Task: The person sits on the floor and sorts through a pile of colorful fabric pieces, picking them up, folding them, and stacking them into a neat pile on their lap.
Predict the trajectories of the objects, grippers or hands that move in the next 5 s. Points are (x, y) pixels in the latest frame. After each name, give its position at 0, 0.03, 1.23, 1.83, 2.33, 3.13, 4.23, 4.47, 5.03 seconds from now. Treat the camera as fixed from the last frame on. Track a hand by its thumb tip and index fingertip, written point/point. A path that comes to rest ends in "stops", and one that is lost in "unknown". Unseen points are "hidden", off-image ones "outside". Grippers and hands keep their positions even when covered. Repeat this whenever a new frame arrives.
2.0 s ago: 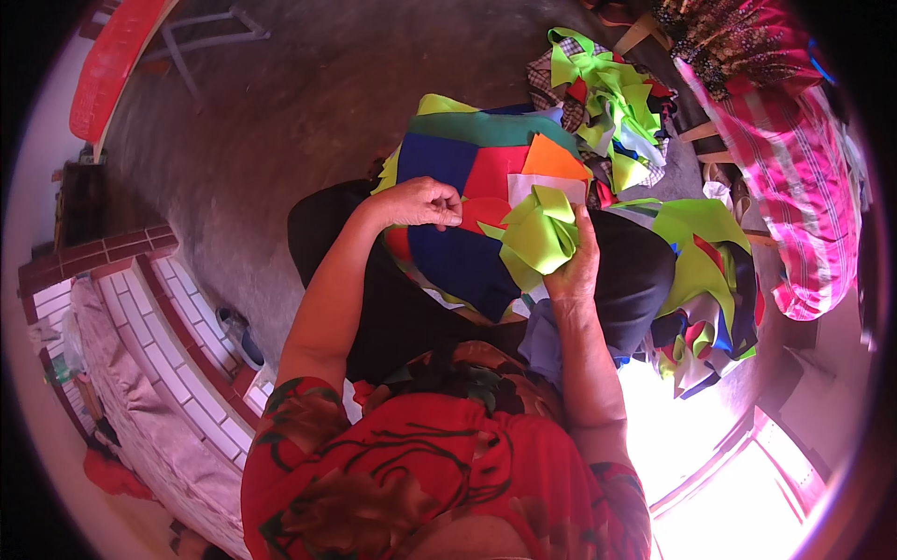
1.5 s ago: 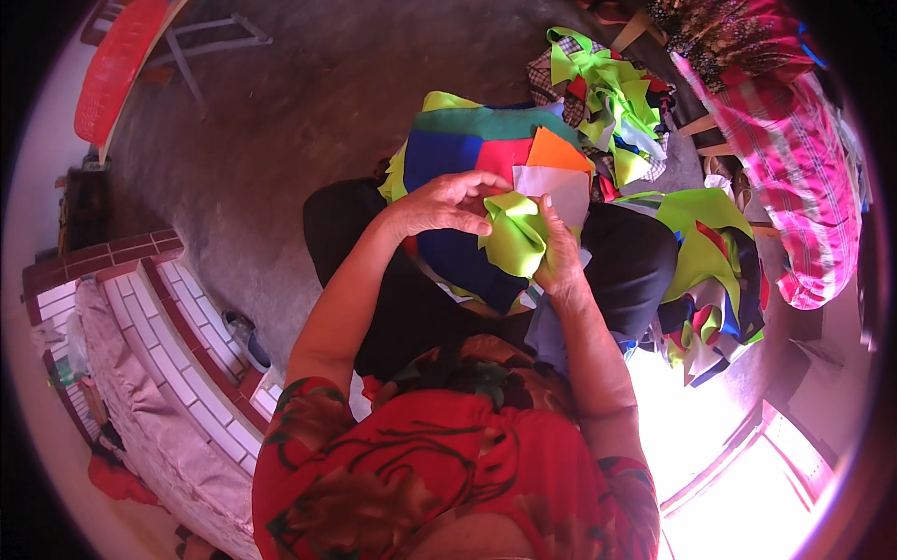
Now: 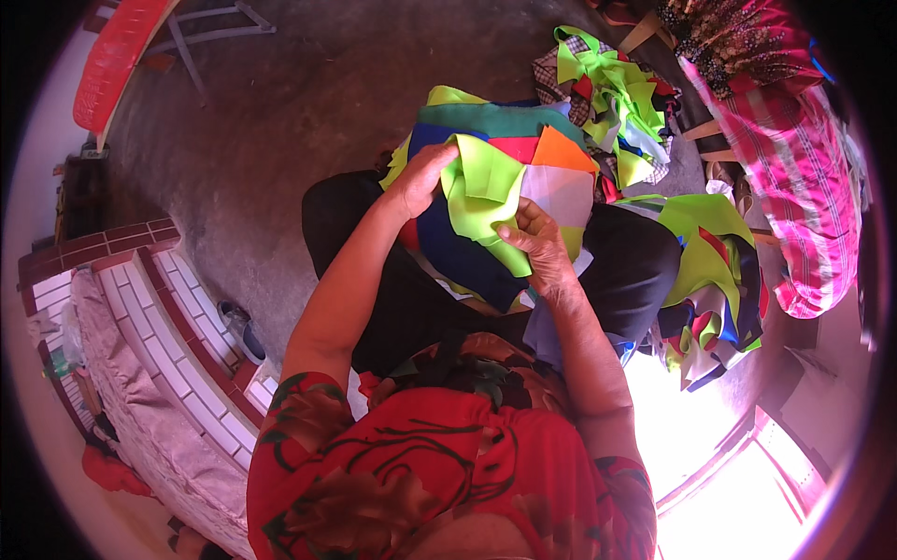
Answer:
large neon green fabric piece: (482, 182) (481, 179) (471, 108) (482, 141) (488, 138) (483, 131) stops
smaller neon green fabric piece: (510, 256) (510, 256) (505, 247) (500, 247) (501, 242) (505, 222) (485, 199) (491, 220) (504, 219)
left hand: (458, 146)/(476, 152) (453, 142)/(473, 147) (427, 74)/(463, 76) (460, 132)/(455, 104) (447, 130)/(453, 86) (478, 196)/(493, 164) (461, 185)/(484, 167) (480, 208)/(498, 187) (491, 214)/(503, 191)
right hand: (501, 225)/(502, 200) (503, 224)/(501, 203) (508, 220)/(502, 215) (503, 222)/(497, 217) (501, 220)/(495, 215) (511, 196)/(508, 189) (511, 221)/(533, 188) (497, 231)/(513, 186) (534, 206)/(522, 197)

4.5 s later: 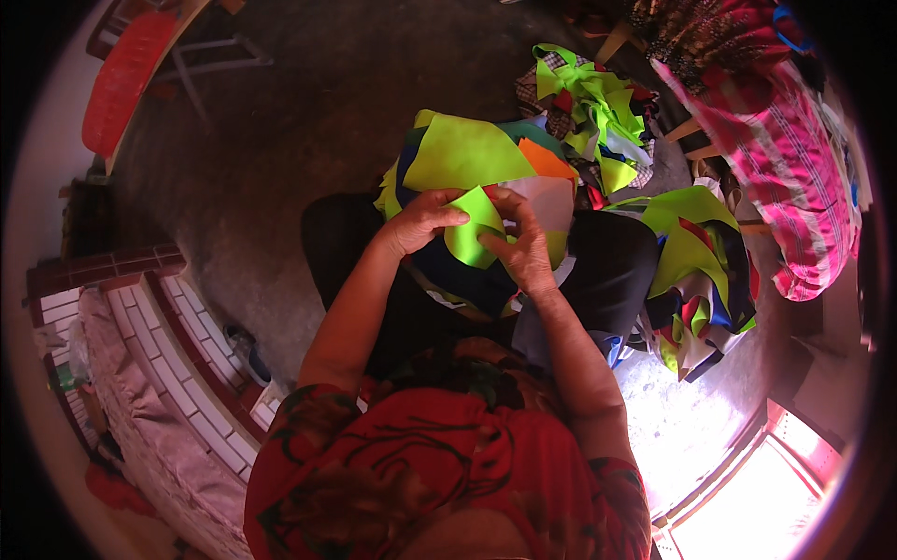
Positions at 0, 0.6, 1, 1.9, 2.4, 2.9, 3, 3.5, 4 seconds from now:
smaller neon green fabric piece: (474, 227) (486, 226) (499, 212) (575, 143) (555, 160) (529, 153) stops
light blue fabric piece: (533, 340) (533, 340) (533, 340) (533, 340) (533, 340) (533, 340) (533, 340) (538, 333) (560, 335)
left hand: (463, 217)/(481, 199) (474, 222)/(486, 201) (469, 206)/(475, 197) (526, 173)/(535, 167) (510, 173)/(517, 174) (460, 176)/(478, 178) (451, 191)/(466, 189) (527, 313)/(532, 292) (520, 292)/(523, 290)
right hand: (482, 238)/(494, 196) (514, 212)/(504, 206) (535, 207)/(524, 198) (498, 224)/(494, 214) (485, 226)/(478, 222) (508, 211)/(496, 212) (530, 205)/(511, 205) (588, 199)/(563, 197) (610, 228)/(595, 217)

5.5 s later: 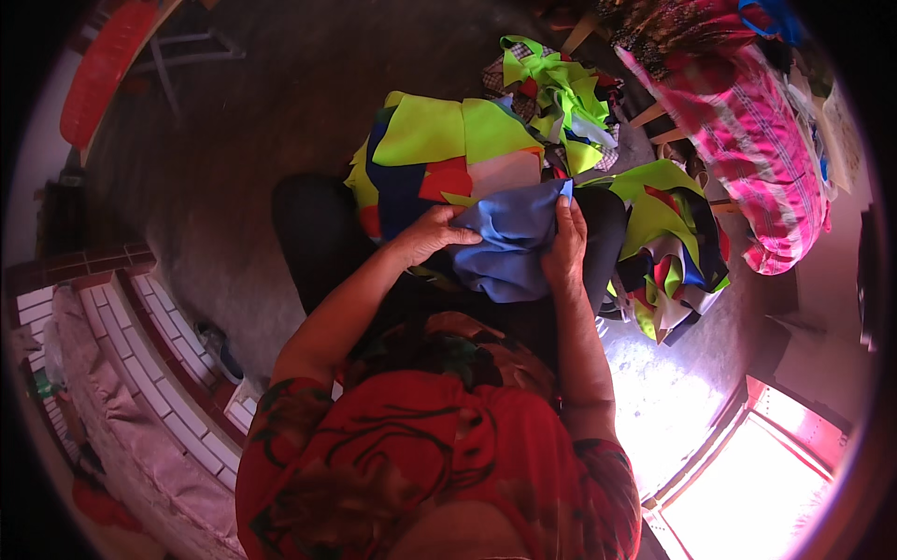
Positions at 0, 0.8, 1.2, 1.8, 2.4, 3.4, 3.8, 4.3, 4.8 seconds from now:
light blue fabric piece: (510, 238) (543, 219) (576, 188) (564, 31) (449, 172) (452, 172) (461, 170) stops
left hand: (480, 237)/(486, 222) (458, 216)/(451, 198) (394, 131)/(390, 116) (368, 15)/outside (365, 235)/(372, 224) (397, 221)/(393, 201) (426, 224)/(424, 174) (448, 184)/(436, 148) (438, 182)/(428, 147)
right hand: (565, 197)/(547, 192) (694, 210)/(676, 197) (737, 204)/(727, 179) (728, 56)/(713, 38) (528, 217)/(522, 213) (506, 207)/(498, 183) (484, 261)/(461, 197) (481, 243)/(458, 201) (470, 240)/(452, 197)

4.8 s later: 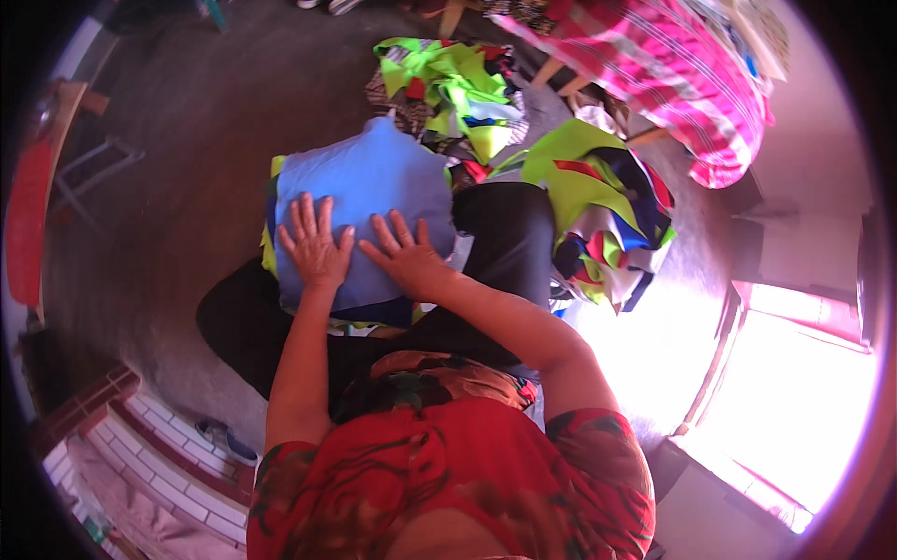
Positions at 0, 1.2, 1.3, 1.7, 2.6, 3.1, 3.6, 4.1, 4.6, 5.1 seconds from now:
pointed neon green fabric scrap: (584, 196) (578, 195) (577, 195) (645, 158) (611, 126) (594, 121) (618, 111) (664, 153) (640, 183) (471, 241)
long neon green fabric piece: (563, 146) (563, 146) (563, 146) (563, 146) (567, 147) (567, 140) (583, 120) (627, 107) (587, 188) (438, 232)
right hand: (398, 274)/(365, 242) (598, 209)/(604, 191) (602, 205)/(606, 194) (677, 191)/(668, 185) (615, 132)/(627, 134) (609, 130)/(614, 132) (631, 116)/(635, 116) (695, 118)/(685, 114) (650, 162)/(641, 136) (499, 193)/(474, 189)

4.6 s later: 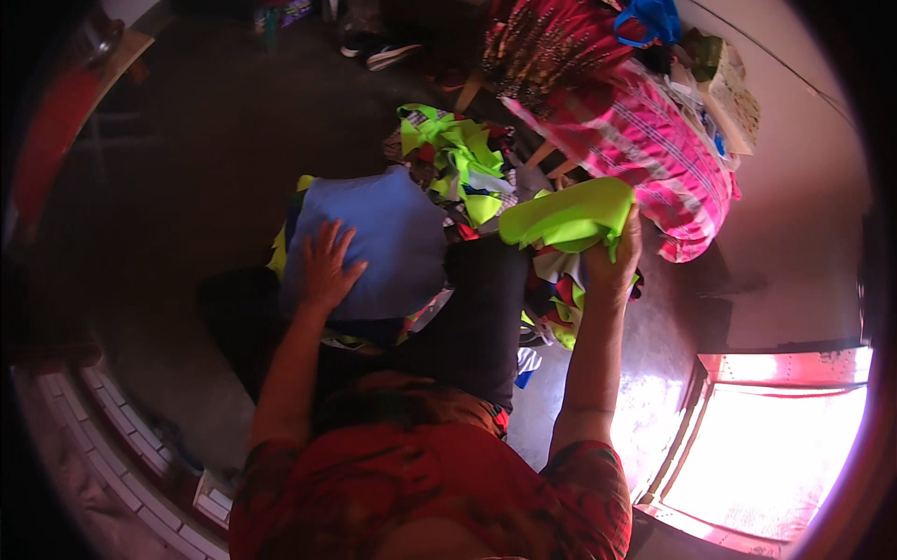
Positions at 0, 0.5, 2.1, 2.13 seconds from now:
pointed neon green fabric scrap: (603, 224) (462, 273) (434, 280) (433, 281)
long neon green fabric piece: (561, 216) (437, 261) (324, 277) (328, 279)
left hand: (365, 264)/(353, 231) (422, 299)/(419, 259) (286, 244)/(308, 232) (291, 247)/(313, 235)
right hand: (612, 209)/(605, 190) (491, 235)/(470, 231) (436, 279)/(439, 260) (437, 282)/(438, 262)

